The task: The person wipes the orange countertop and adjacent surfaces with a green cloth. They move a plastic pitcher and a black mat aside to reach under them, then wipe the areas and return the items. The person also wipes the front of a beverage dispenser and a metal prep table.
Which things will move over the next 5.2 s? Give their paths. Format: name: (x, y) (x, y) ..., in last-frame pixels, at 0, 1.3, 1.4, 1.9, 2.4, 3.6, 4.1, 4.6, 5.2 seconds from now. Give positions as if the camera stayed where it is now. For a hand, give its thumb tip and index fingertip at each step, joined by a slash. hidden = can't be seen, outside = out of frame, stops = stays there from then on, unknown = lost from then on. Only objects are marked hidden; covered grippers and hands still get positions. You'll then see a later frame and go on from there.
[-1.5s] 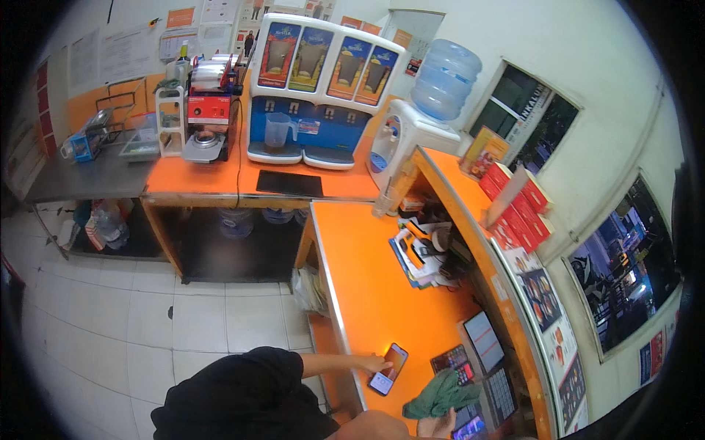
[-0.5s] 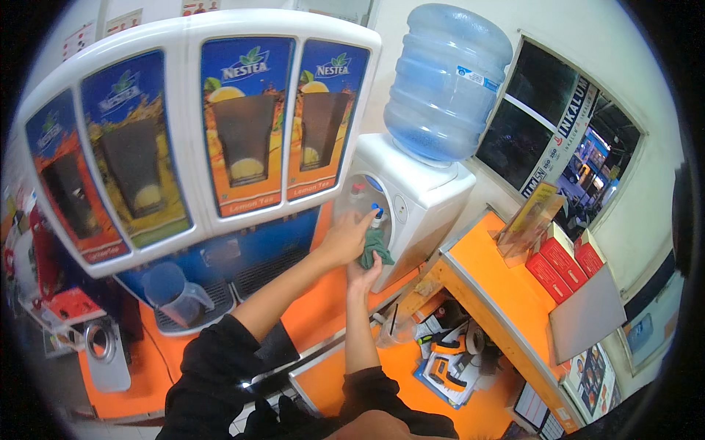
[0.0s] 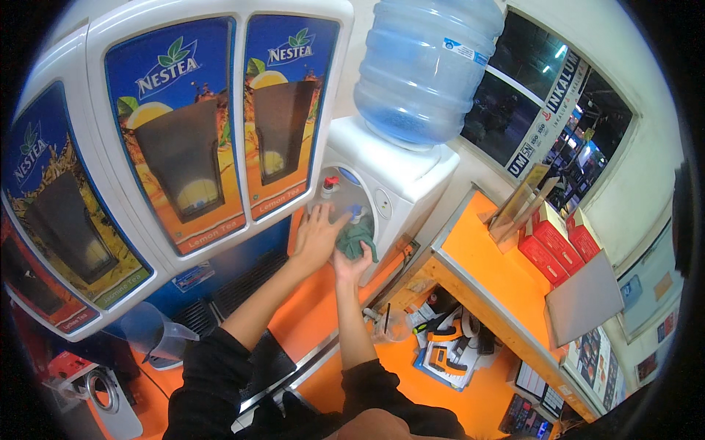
green cloth: (356, 240) (376, 133) (371, 134) (379, 135) (403, 172) (402, 215) (342, 264) (374, 247) (381, 248)
left hand: (329, 232)/(349, 211) (260, 338)/(253, 314) (263, 337)/(258, 313) (258, 332)/(250, 311) (266, 320)/(260, 300) (247, 330)/(239, 309) (240, 331)/(232, 315) (227, 339)/(219, 320) (233, 350)/(228, 332)
right hand: (363, 242)/(358, 229) (337, 141)/(338, 123) (340, 148)/(339, 130) (341, 140)/(343, 122) (409, 193)/(409, 159) (392, 240)/(389, 207) (342, 278)/(339, 255) (357, 262)/(360, 249) (363, 255)/(369, 243)

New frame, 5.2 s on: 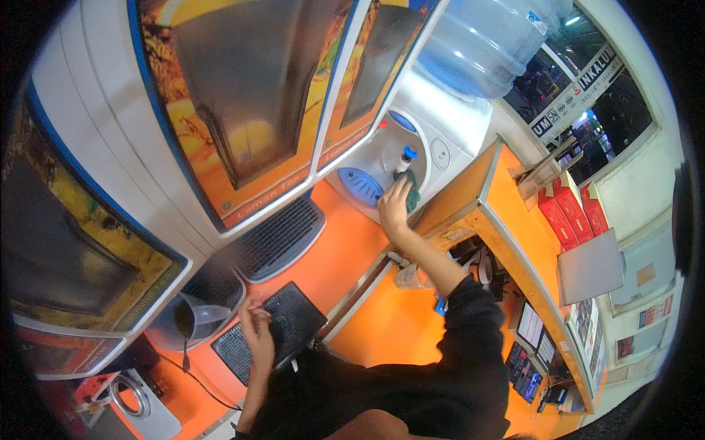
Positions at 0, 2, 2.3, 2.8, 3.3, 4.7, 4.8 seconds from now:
green cloth: (408, 191) (358, 233) (339, 188) (347, 206) (356, 226) (266, 251) (256, 261)
left hand: (262, 315)/(255, 296) (324, 405)/(341, 366) (451, 371)/(453, 346) (448, 281)/(439, 283) (457, 360)/(451, 331) outside outside/(377, 431)
right hand: (388, 198)/(395, 185) (365, 237)/(371, 225) (324, 201)/(319, 185) (340, 273)/(337, 256) (359, 236)/(361, 220) (264, 259)/(259, 239) (267, 275)/(255, 260)

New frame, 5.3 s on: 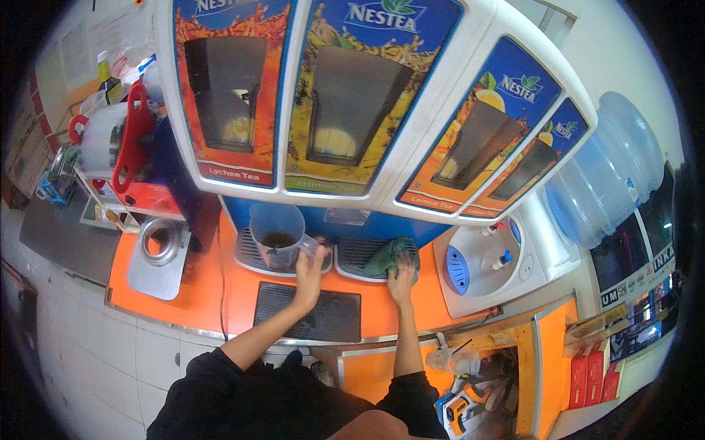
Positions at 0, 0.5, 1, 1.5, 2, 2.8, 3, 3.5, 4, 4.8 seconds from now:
green cloth: (391, 256) (308, 245) (296, 258) (291, 250) (248, 249) (249, 257) (247, 246) (266, 254) (251, 248) (279, 258)
clear plastic pitcher: (278, 235) (222, 288) (180, 295) (171, 296) (165, 288) (153, 287) (158, 288) (154, 288) (158, 287) (151, 286)
left hand: (319, 253)/(315, 245) (252, 330)/(256, 340) (176, 343)/(185, 359) (161, 343)/(171, 357) (153, 336)/(163, 352) (140, 335)/(151, 352) (143, 337)/(153, 354) (140, 337)/(148, 353) (138, 336)/(146, 353) (132, 329)/(141, 347)
right hand: (390, 273)/(396, 254) (312, 261)/(314, 241) (296, 270)/(296, 258) (278, 257)/(285, 248) (246, 267)/(254, 246) (247, 261)/(258, 244) (243, 259)/(252, 242) (262, 260)/(274, 247) (249, 259)/(256, 255) (285, 270)/(291, 258)

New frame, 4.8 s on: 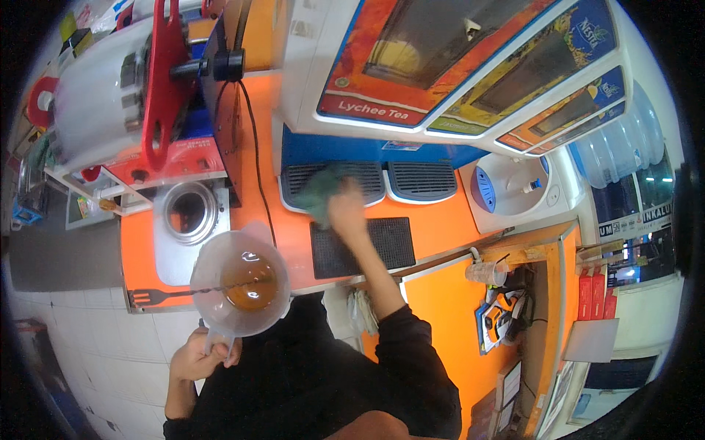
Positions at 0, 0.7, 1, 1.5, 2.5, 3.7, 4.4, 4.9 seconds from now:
green cloth: (325, 191) (372, 200) (387, 203) (411, 209) (433, 222) (312, 266) (336, 242) (307, 237)
clear plastic pitcher: (240, 283) (301, 247) (344, 222) (359, 187) (348, 168) stops
black rubber mat: (361, 246) (361, 246) (361, 246) (361, 246) (361, 246) (289, 354) (175, 359) (181, 368)
left hand: (222, 348)/(229, 358) (260, 318)/(260, 334) (297, 282)/(286, 303) (335, 224)/(328, 242) (246, 217)/(245, 207) (206, 403)/(187, 398) (132, 380)/(119, 376) (143, 377)/(131, 375)
right hand: (335, 204)/(338, 190) (375, 211)/(365, 192) (306, 217)/(293, 202) (416, 220)/(412, 206) (443, 231)/(447, 220) (313, 268)/(313, 247) (340, 233)/(339, 217) (301, 235)/(312, 213)

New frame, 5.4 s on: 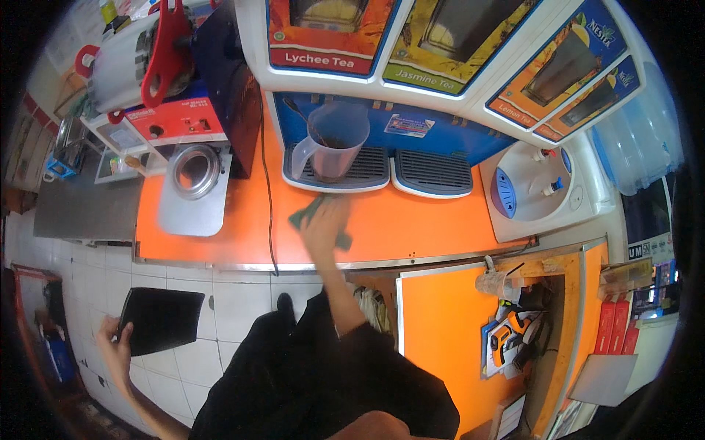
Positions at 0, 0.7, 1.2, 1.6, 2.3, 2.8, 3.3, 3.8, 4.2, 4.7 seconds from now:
green cloth: (321, 219) (334, 219) (392, 213) (381, 211) (350, 213) (447, 216) (281, 219) (391, 224) (324, 229) (470, 224)
black rubber mat: (161, 319) (169, 300) (173, 304) (188, 296) (191, 297) (190, 311) (165, 334) (163, 327) (352, 276) (389, 228)
left hand: (124, 328)/(114, 323) (130, 305)/(121, 306) (143, 317)/(133, 312) (152, 304)/(135, 291) (157, 303)/(143, 292) (160, 327)/(145, 318) (141, 344)/(131, 339) (140, 345)/(131, 334) (278, 313)/(268, 296) (340, 236)/(337, 237)
right hand: (302, 221)/(321, 206) (336, 212)/(351, 196) (379, 207)/(393, 195) (373, 208)/(387, 195) (343, 204)/(354, 194) (433, 210)/(448, 206) (278, 229)/(278, 206) (384, 229)/(392, 215) (326, 244)/(331, 223) (465, 225)/(478, 218)

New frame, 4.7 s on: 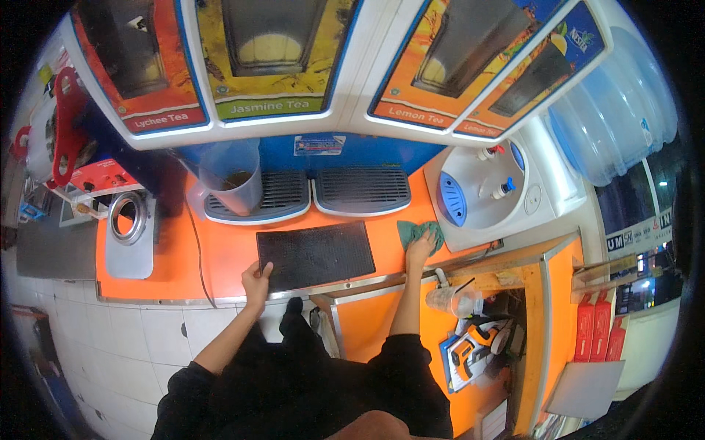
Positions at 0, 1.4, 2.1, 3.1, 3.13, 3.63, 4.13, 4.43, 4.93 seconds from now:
green cloth: (420, 234) (87, 241) (118, 280) (125, 271) (129, 272) (139, 265) (197, 269) (208, 234) (199, 249)
black rubber mat: (315, 255) (282, 256) stops
metal sliding tray of cup sealer: (130, 233) (130, 233) (130, 233) (130, 233) (130, 233) (144, 229) (149, 208) (155, 203) (155, 203)
left hand: (273, 265)/(271, 265) (105, 294)/(105, 284) (101, 311)/(100, 303) (119, 291)/(118, 278) (121, 293)/(120, 279) (151, 289)/(153, 280) (136, 228)/(147, 226) (129, 246)/(139, 241) (118, 280)/(125, 273)
right hand: (414, 236)/(429, 227) (97, 261)/(87, 247) (114, 268)/(110, 251) (142, 279)/(125, 266) (148, 279)/(131, 265) (148, 289)/(144, 278) (184, 268)/(195, 253) (195, 238)/(202, 220) (192, 260)/(192, 240)

